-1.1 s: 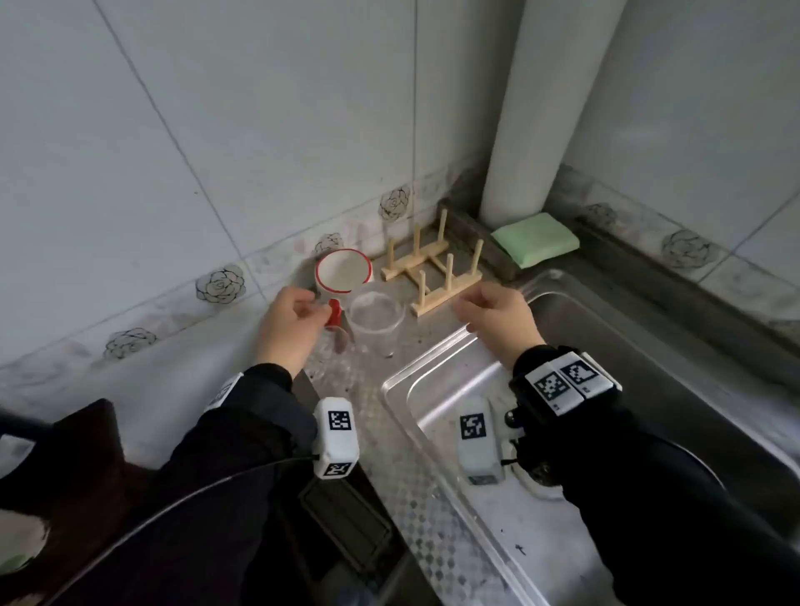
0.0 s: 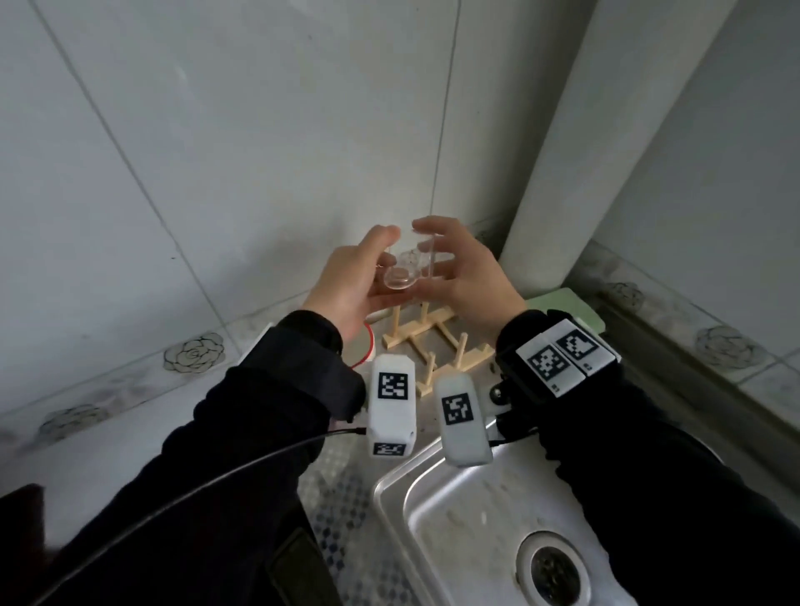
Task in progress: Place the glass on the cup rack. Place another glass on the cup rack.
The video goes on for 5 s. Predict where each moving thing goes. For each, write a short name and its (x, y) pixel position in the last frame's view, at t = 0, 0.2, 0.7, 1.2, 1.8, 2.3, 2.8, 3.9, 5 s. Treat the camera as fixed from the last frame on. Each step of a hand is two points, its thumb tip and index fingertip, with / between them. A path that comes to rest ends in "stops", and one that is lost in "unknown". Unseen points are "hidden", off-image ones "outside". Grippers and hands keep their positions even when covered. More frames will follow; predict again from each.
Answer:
small narrow clear glass: (409, 266) (458, 245) (454, 276) (454, 279) (460, 286) stops
wide clear glass: (377, 399) (377, 399) (377, 399) (377, 399) (377, 399) (362, 401) (427, 274) (430, 276) (419, 287)
left hand: (401, 232)/(403, 260) (405, 234)/(407, 258) (407, 293)/(417, 303) (370, 280)/(382, 274) (313, 352)/(297, 326) (317, 349)/(308, 325) (432, 321)/(437, 234) (440, 309)/(423, 243) (412, 296)/(389, 247)
right hand: (404, 287)/(408, 226) (445, 248)/(470, 211) (444, 287)/(460, 265) (444, 296)/(463, 262) (416, 330)/(421, 297) (359, 438)/(354, 349) (414, 317)/(432, 224) (469, 299)/(452, 275) (466, 298)/(453, 276)

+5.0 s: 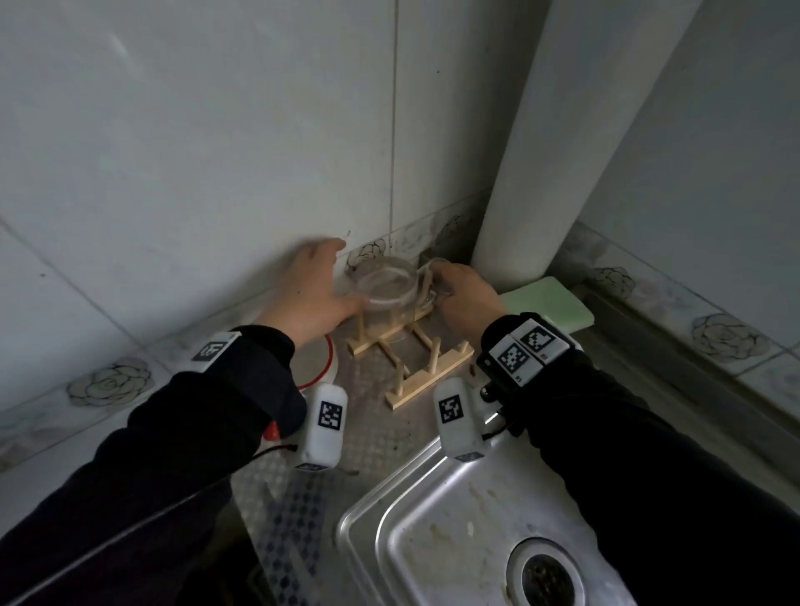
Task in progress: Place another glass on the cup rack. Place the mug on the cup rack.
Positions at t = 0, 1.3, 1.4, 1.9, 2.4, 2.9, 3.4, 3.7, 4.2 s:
wide clear glass: (385, 286) (360, 287) stops
white mug with red rim and handle: (312, 364) (305, 364) (308, 367) (316, 339) (328, 324) (342, 307) (328, 295) (323, 298) (330, 325)
left hand: (375, 299)/(347, 241) (286, 367)/(288, 349) (281, 359)/(289, 354) (291, 325)/(318, 324) (342, 349)/(324, 299) (286, 319)/(286, 299) (275, 295)/(276, 302) (278, 306)/(276, 314) (293, 338)/(295, 339)
right hand: (439, 296)/(425, 270) (313, 381)/(325, 351) (316, 386)/(326, 351) (348, 361)/(334, 306) (358, 358)/(337, 303) (330, 330)/(339, 285) (334, 325)/(323, 246) (331, 332)/(312, 251) (337, 357)/(320, 282)

